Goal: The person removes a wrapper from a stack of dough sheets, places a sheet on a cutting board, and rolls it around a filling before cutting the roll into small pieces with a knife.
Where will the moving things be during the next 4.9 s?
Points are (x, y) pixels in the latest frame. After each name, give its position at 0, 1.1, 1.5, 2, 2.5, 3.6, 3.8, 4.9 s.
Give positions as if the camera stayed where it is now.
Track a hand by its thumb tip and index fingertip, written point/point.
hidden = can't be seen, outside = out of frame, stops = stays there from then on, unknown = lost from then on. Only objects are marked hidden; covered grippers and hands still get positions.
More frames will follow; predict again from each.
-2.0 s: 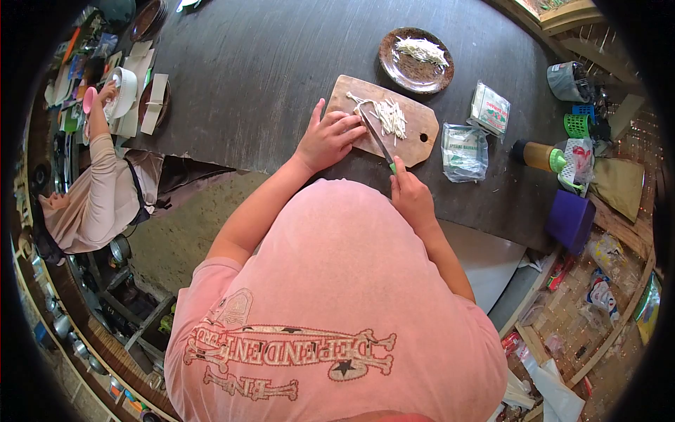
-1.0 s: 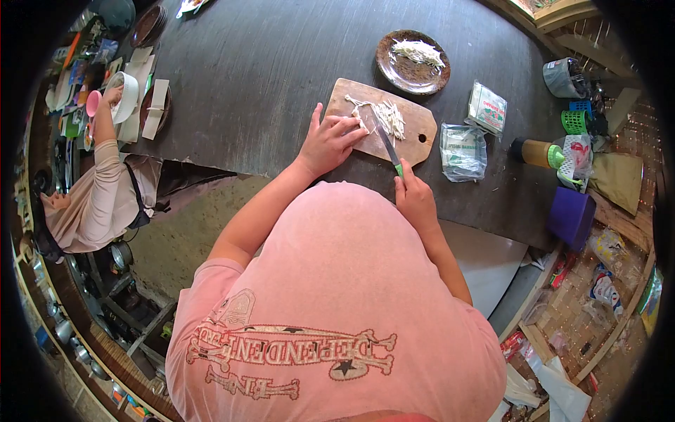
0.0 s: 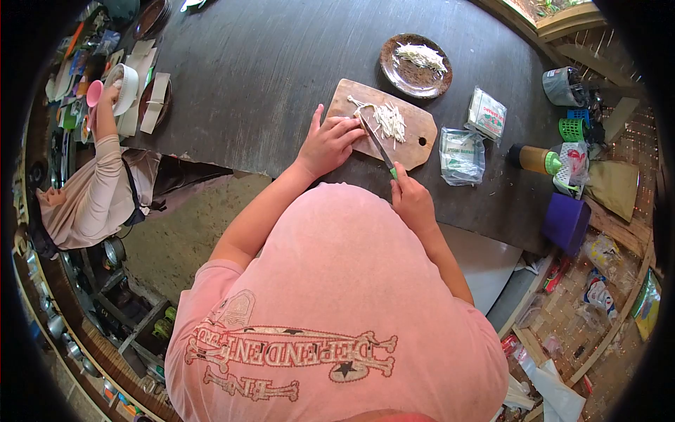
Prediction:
right hand: (392, 182)/(396, 160) (393, 180)/(397, 160) (391, 183)/(395, 162) (390, 181)/(393, 160) (386, 181)/(392, 161) (392, 171)/(398, 151) stops

